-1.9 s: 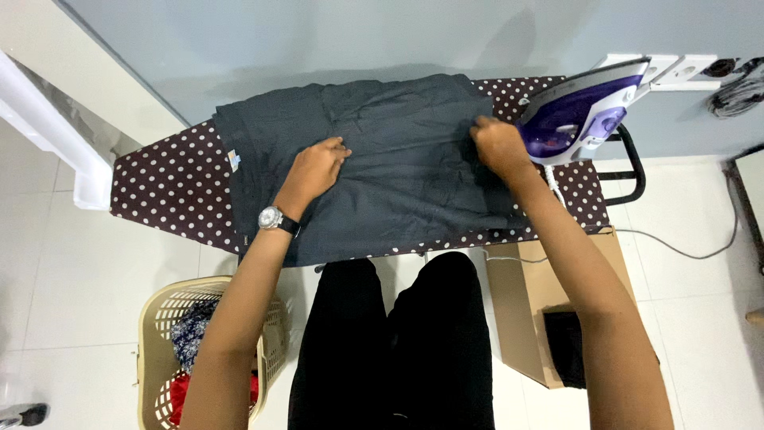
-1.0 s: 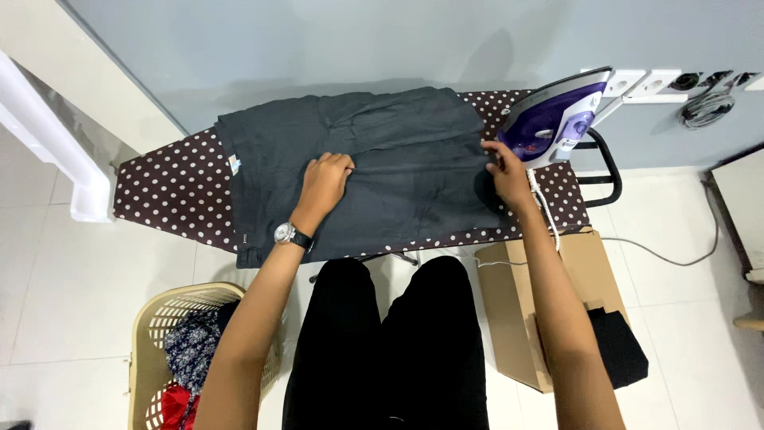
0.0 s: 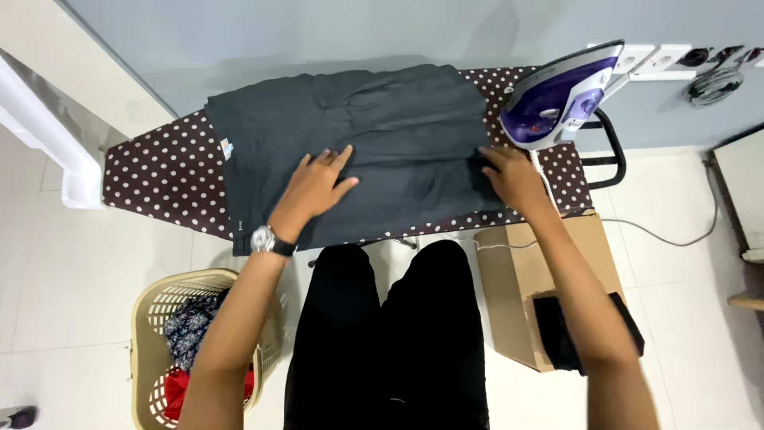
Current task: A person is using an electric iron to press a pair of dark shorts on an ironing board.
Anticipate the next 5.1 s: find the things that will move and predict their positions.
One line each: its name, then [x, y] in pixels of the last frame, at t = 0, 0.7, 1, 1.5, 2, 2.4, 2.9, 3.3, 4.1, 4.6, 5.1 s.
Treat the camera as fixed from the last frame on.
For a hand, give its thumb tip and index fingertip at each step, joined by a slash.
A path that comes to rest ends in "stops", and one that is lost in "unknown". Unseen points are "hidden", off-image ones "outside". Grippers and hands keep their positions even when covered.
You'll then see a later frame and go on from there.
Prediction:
left hand: [353, 180]/[351, 157] [354, 250]/[361, 214] [349, 246]/[363, 214] [354, 243]/[362, 223] [381, 219]/[377, 184] [376, 212]/[371, 183] [351, 165]/[355, 152] [330, 153]/[344, 143] [341, 169]/[347, 156] [339, 173]/[351, 156] [339, 175]/[345, 162]
right hand: [486, 171]/[482, 156] [497, 197]/[507, 186] [491, 200]/[504, 175] [494, 203]/[505, 182] [431, 209]/[434, 179] [462, 183]/[473, 164] [479, 147]/[475, 142] [487, 129]/[482, 126] [485, 122]/[501, 124] [494, 125]/[493, 116] [487, 146]/[486, 135]

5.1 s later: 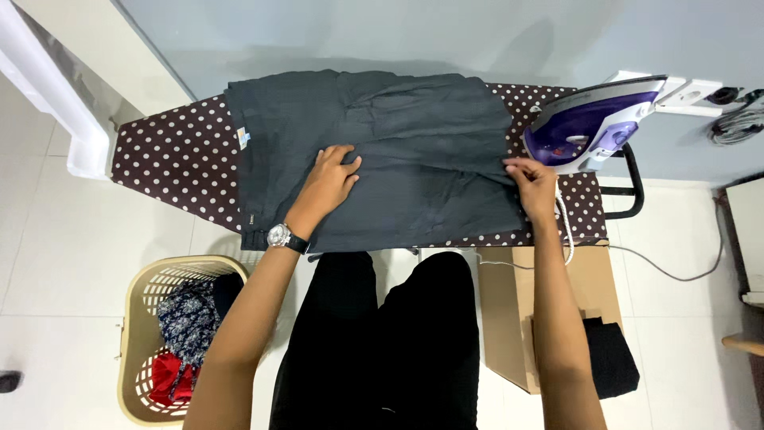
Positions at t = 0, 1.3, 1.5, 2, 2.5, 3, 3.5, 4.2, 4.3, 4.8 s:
left hand: [354, 178]/[362, 165] [365, 189]/[372, 171] [364, 187]/[372, 169] [364, 189]/[372, 171] [363, 190]/[369, 172] [362, 188]/[368, 171] [400, 155]/[402, 151] [378, 151]/[378, 147] [377, 148]/[378, 148] [377, 144]/[379, 147]
right hand: [508, 164]/[508, 153] [513, 170]/[508, 160] [499, 157]/[512, 154] [503, 156]/[519, 154] [507, 148]/[513, 139] [515, 137]/[514, 133] [474, 157]/[469, 143] [501, 146]/[497, 144] [494, 147]/[491, 142] [495, 146]/[497, 144]

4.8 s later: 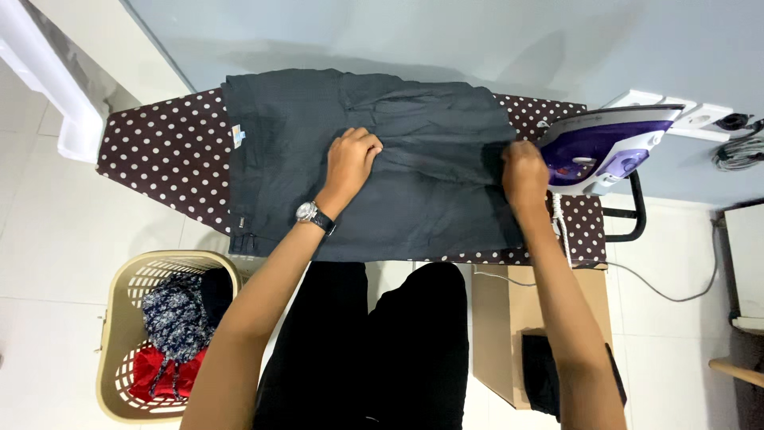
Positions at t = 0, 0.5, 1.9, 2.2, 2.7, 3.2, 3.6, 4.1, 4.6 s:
purple and white electric iron: [603, 148] [603, 148] [603, 148] [603, 148] [603, 148] [603, 148] [603, 148] [608, 113] [439, 170]
left hand: [378, 149]/[379, 152] [378, 152]/[379, 155] [384, 208]/[390, 176] [369, 208]/[372, 180] [369, 166]/[384, 137] [377, 176]/[382, 156] stops
right hand: [499, 158]/[501, 157] [521, 165]/[524, 160] [463, 193]/[464, 161] [469, 184]/[486, 157] [468, 152]/[466, 127] [475, 158]/[478, 143] [541, 167]/[569, 163] [617, 130]/[641, 139] [440, 153]/[477, 160]

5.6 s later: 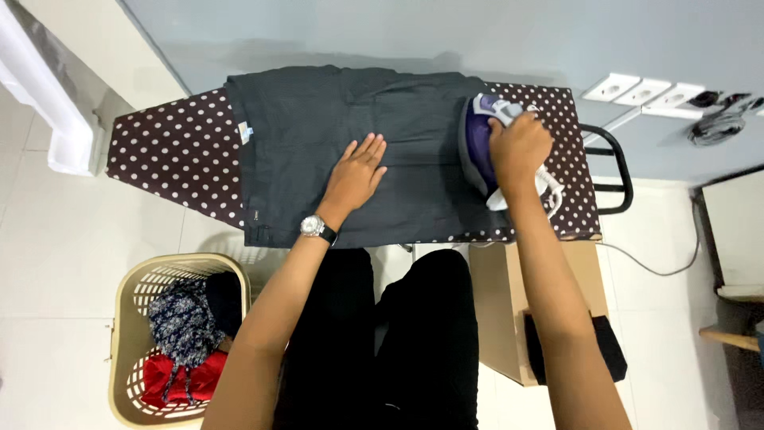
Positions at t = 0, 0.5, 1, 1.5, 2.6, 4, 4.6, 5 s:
purple and white electric iron: [493, 149] [512, 152] [515, 152] [496, 149] [417, 146] [323, 138] [307, 117] [310, 137]
left hand: [385, 170]/[386, 146] [380, 170]/[377, 139] [324, 170]/[296, 133] [323, 171]/[294, 134] unknown
right hand: [490, 129]/[523, 130] [515, 127]/[545, 131] [522, 121]/[546, 128] [496, 118]/[527, 129] [404, 131]/[435, 120] [303, 114]/[339, 106] [282, 88]/[318, 83] [292, 120]/[323, 108]

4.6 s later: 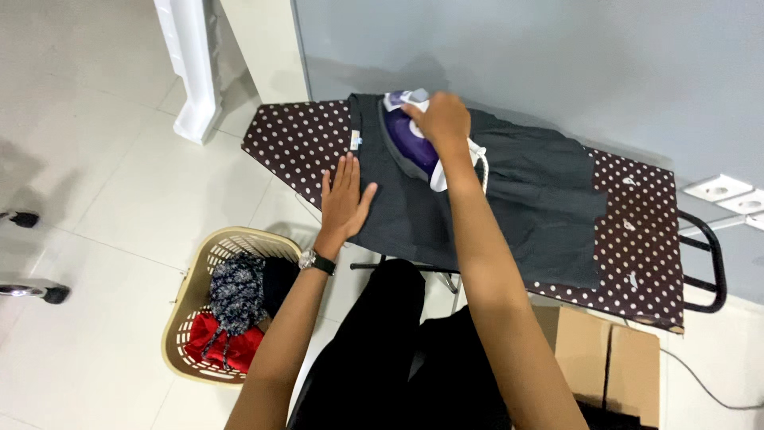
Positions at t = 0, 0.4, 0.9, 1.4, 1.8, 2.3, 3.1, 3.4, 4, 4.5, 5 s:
purple and white electric iron: [414, 136] [416, 154] [502, 173] [552, 188] [588, 204] [629, 179] [486, 137] [503, 160] [574, 176] [531, 197] [580, 199]
left hand: [378, 186]/[357, 160] [382, 188]/[359, 161] [388, 193]/[368, 158] stops
right hand: [404, 106]/[434, 110] [407, 135]/[436, 131] [493, 157]/[525, 154] [551, 163]/[583, 170] [594, 176]/[626, 191] [615, 160]/[656, 169] [478, 134]/[509, 120] [495, 153]/[523, 146] [569, 166]/[610, 175] [531, 173]/[566, 187] [586, 174]/[616, 189]

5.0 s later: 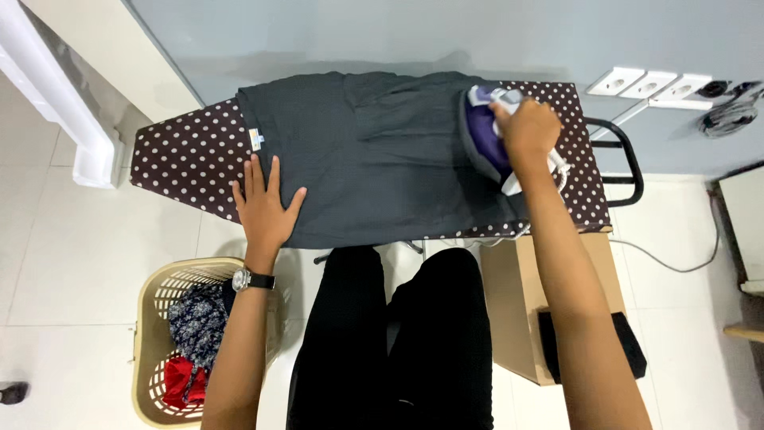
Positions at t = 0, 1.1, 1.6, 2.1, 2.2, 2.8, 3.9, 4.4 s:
purple and white electric iron: [494, 134] [364, 157] [488, 144] [428, 195] [393, 201] [342, 210] [333, 224] [396, 207]
left hand: [305, 188]/[276, 159] [305, 189]/[275, 160] [304, 190]/[274, 161] [296, 187]/[273, 160] [285, 188]/[273, 162] [262, 189]/[272, 168] [266, 193]/[272, 170] [280, 196]/[275, 168]
right hand: [493, 108]/[524, 115] [349, 139]/[380, 129] [480, 117]/[512, 126] [420, 181]/[453, 174] [390, 192]/[420, 178] [329, 206]/[359, 189] [322, 227]/[365, 211] [385, 207]/[429, 195]

